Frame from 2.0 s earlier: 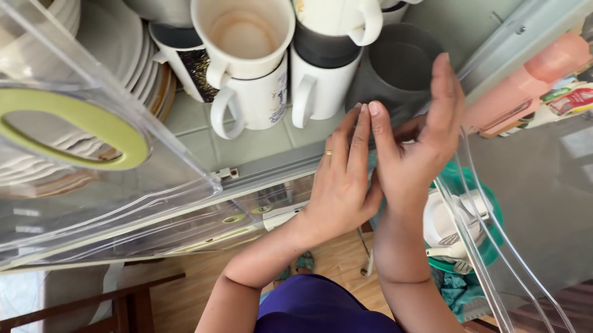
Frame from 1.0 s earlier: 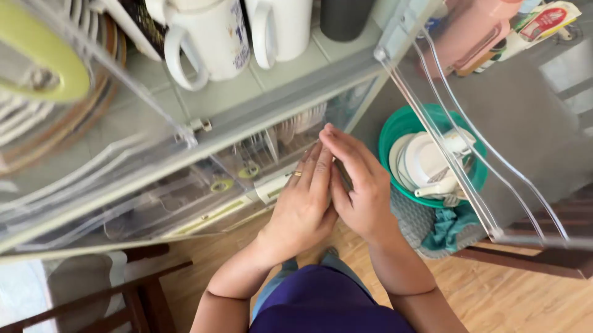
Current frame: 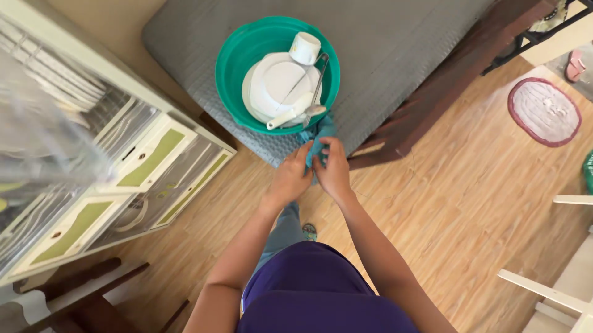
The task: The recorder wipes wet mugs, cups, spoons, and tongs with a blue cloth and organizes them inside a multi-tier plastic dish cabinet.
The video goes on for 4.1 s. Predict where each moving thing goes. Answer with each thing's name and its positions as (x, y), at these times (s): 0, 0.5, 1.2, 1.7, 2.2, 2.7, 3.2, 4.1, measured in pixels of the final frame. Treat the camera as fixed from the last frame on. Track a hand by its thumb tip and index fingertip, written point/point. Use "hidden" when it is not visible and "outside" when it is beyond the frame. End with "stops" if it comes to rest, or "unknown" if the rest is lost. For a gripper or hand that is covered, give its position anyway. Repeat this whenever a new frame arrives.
teal blue cloth: (320, 142) (321, 154) (315, 117) (282, 114) (268, 149) (186, 254) (175, 281) (81, 186)
white mug with yellow flowers: (305, 48) (305, 48) (299, 47) (276, 106) (240, 179) (164, 294) (114, 302) (17, 239)
left hand: (309, 168)/(309, 140) (316, 77)/(298, 51) (309, 45)/(283, 36) (257, 97)/(273, 93) (211, 179)/(240, 158) (161, 311)/(155, 276) outside/(71, 299) (28, 257)/(18, 238)
right hand: (314, 156)/(322, 140) (323, 147)/(333, 135) (324, 104)/(329, 96) (281, 114)/(277, 101) (244, 207)/(232, 193) (191, 298)/(156, 314) (159, 295)/(132, 299) (21, 165)/(48, 169)

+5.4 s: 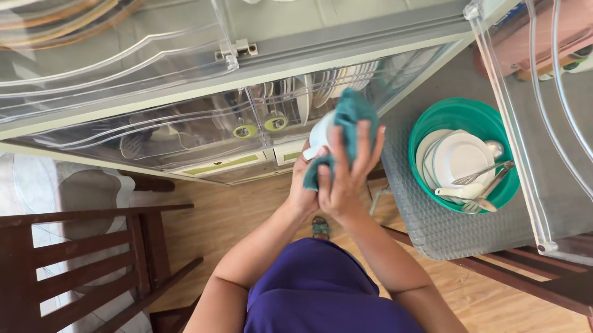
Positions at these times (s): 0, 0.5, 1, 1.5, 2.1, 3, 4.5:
teal blue cloth: (350, 125) (378, 144) (305, 193) (302, 197) (323, 201) (308, 219) (429, 182)
white mug with yellow flowers: (323, 137) (344, 156) (326, 157) (302, 168) (318, 161) (320, 177) (350, 160)
left hand: (322, 149)/(326, 128) (337, 170)/(340, 142) (293, 135)/(327, 139) (291, 143)/(317, 151) (263, 176)/(307, 129) (326, 179)/(322, 148) (343, 214)/(342, 114)
right hand: (327, 165)/(345, 128) (390, 101)/(371, 118) (314, 181)/(324, 177) (315, 198)/(308, 174) (325, 184)/(320, 170) (302, 206)/(299, 181) (453, 196)/(419, 183)

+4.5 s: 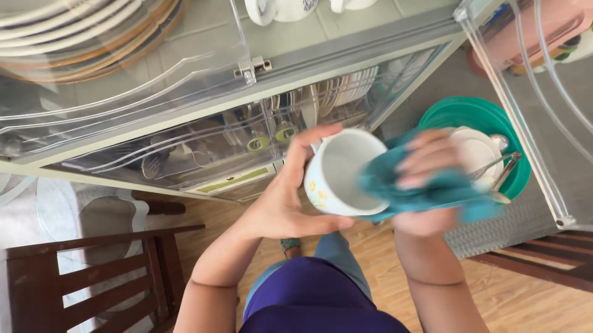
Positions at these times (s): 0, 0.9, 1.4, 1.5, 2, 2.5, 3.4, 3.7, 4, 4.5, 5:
teal blue cloth: (422, 185) (530, 31) outside outside (485, 0) (463, 81) (501, 233) (535, 247) (529, 237) (357, 223) (262, 192)
white mug with yellow flowers: (347, 173) outside outside outside outside outside hidden hidden hidden hidden hidden
clear upper cabinet door: (542, 102) (542, 102) (542, 102) (542, 102) (542, 102) (542, 102) (542, 102) (542, 102) (588, 136) (358, 100) (311, 54)
clear cabinet door with green ring handle: (185, 148) (185, 148) (185, 148) (185, 148) (185, 148) (185, 148) (185, 148) (185, 148) (185, 148) (185, 148) (137, 175)
clear cabinet door with green ring handle: (338, 100) (338, 100) (338, 100) (338, 100) (338, 100) (338, 100) (338, 100) (338, 100) (338, 100) (338, 100) (311, 107)
left hand: (347, 224)/(333, 132) outside outside outside outside (456, 61)/(474, 23) (501, 214)/(520, 190) (535, 224)/(551, 201) (510, 221)/(542, 191) (340, 207)/(347, 191) (250, 174)/(231, 158)
right hand: (444, 196)/(413, 187) (513, 5)/outside outside outside outside (453, 65)/(479, 36) (492, 212)/(525, 195) (521, 220)/(561, 202) (505, 215)/outside (336, 203)/(355, 163) (248, 173)/(250, 143)

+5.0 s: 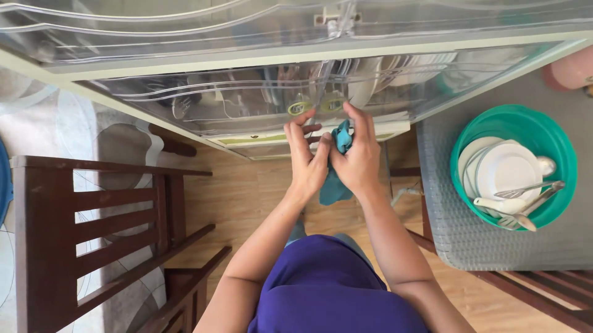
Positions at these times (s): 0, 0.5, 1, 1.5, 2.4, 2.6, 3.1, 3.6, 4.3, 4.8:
teal blue cloth: (338, 159) (324, 144) (330, 174) (283, 227) (397, 266) (414, 282) (459, 301) (494, 301) (542, 274) outside
clear cabinet door with green ring handle: (213, 102) (209, 100) (239, 114) (225, 207) (143, 171) stops
clear cabinet door with green ring handle: (408, 85) (405, 86) (418, 89) (470, 189) (470, 189) (470, 189) (497, 206) (481, 202) (544, 204) (544, 204)
white rice paddle: (501, 204) (501, 204) (501, 204) (501, 204) (501, 204) (501, 204) (501, 204) (501, 204) (507, 229) (534, 239)
left hand: (326, 137)/(313, 114) (318, 134)/(301, 105) (320, 166)/(299, 143) (279, 243)/(267, 232) (407, 249)/(421, 236) (426, 261)/(444, 249) (465, 273)/(473, 254) (491, 282)/(498, 268) (485, 230)/(487, 215) (514, 248)/(506, 239)
right hand: (327, 135)/(345, 104) (316, 133)/(334, 105) (321, 162)/(345, 140) (277, 222)/(272, 204) (406, 242)/(413, 231) (424, 258)/(435, 246) (463, 271)/(466, 263) (509, 277)/(509, 271) (560, 255)/(564, 253) outside

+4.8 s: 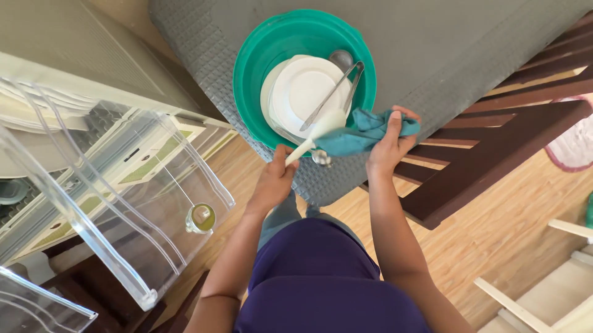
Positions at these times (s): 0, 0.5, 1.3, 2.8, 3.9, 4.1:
teal blue cloth: (363, 132) (309, 138) (364, 117) (380, 146) (205, 296) (180, 325)
white rice paddle: (318, 134) (340, 88) (371, 99) (346, 125) (187, 278) (140, 289)
left hand: (296, 163)/(291, 156) (315, 169)/(315, 147) (330, 176)/(332, 155) (330, 183)/(334, 174) (188, 316)/(183, 295) (133, 323)/(142, 306)
right hand: (395, 113)/(394, 110) (310, 142)/(296, 117) (319, 142)/(315, 130) (403, 122)/(375, 118) (204, 314)/(214, 302) outside/(183, 318)

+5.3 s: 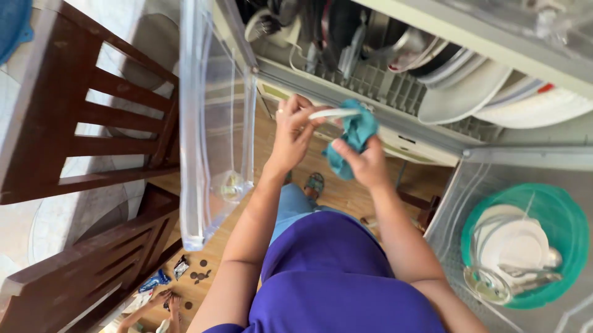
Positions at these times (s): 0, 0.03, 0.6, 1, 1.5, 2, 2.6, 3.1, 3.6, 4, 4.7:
teal blue cloth: (352, 137) (352, 132) (318, 68) (304, 55) (298, 48) (299, 52) (299, 28) (291, 34) (296, 43) (299, 55) (299, 58)
white rice paddle: (332, 114) (333, 115) (314, 46) (293, 35) (282, 43) (291, 34) hidden hidden (296, 23) (293, 32) (282, 34)
left hand: (322, 120)/(326, 108) (323, 117)/(326, 105) (299, 85)/(260, 37) (299, 88)/(259, 38) (291, 83)/(252, 37) (285, 74)/(264, 24) (291, 69)/(283, 12) (283, 78)/(267, 27) (293, 71)/(266, 21) (286, 76)/(262, 22) (288, 70)/(293, 24)
right hand: (335, 141)/(343, 120) (336, 133)/(343, 112) (328, 57)/(329, 45) (317, 42)/(314, 34) (311, 44)/(301, 26) (313, 39)/(314, 17) (310, 28)/(304, 9) (290, 4)/outside (302, 38)/(313, 20) (307, 52)/(306, 33) (304, 56)/(306, 33)

